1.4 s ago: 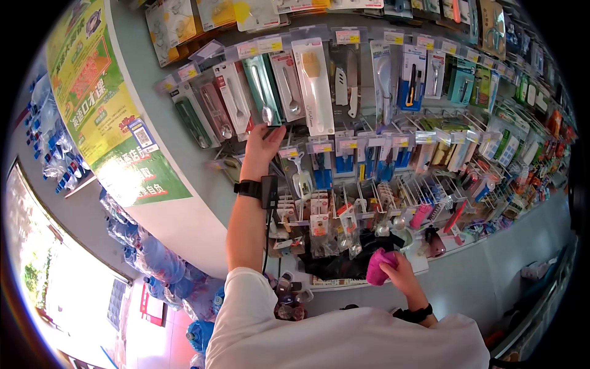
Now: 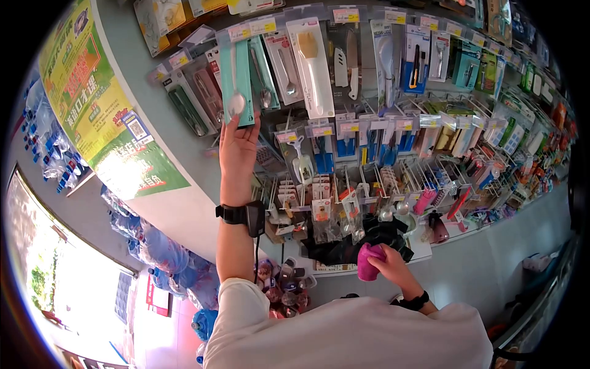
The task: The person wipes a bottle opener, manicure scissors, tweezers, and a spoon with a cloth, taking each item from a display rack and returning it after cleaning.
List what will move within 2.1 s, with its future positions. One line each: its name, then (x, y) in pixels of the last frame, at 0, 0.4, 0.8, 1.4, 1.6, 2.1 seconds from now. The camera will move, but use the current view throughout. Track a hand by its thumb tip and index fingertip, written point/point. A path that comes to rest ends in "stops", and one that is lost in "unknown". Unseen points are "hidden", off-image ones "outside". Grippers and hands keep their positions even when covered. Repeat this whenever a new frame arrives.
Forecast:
spoon in teal package: (236, 79) (257, 134) (352, 202) (373, 206) (368, 217) (359, 219)
pink cloth: (370, 261) (371, 255) (386, 187) (362, 212) (403, 197) (398, 236)
left hand: (235, 116)/(238, 107) (251, 174)/(252, 165) (322, 238)/(320, 219) (342, 240)/(339, 222) (339, 245)/(338, 225) (319, 221)/(320, 208)
right hand: (370, 257)/(374, 252) (373, 252)/(377, 247) (391, 191)/(394, 174) (371, 226)/(370, 208) (404, 200)/(406, 184) (397, 227)/(400, 216)

